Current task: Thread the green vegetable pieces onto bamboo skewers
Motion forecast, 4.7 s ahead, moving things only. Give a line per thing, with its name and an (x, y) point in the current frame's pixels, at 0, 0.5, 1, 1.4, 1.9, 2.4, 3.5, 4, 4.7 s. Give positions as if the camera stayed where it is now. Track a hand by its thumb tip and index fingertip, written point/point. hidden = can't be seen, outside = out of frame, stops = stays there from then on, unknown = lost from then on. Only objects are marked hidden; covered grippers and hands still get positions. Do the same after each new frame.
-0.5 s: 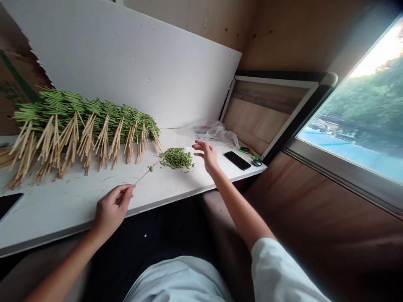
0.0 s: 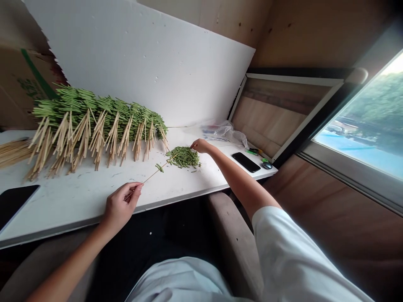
green vegetable piece: hidden hidden (193, 144) (193, 146) (196, 148) (198, 153) (190, 155) (181, 161) (179, 164)
right hand: (194, 149)/(190, 149) (191, 150)/(189, 149) (191, 146)/(191, 145) (195, 151)/(193, 147) (198, 154)/(200, 150) (199, 159)/(198, 155) (188, 157)/(190, 155) (184, 159)/(185, 158) (184, 161)/(185, 160)

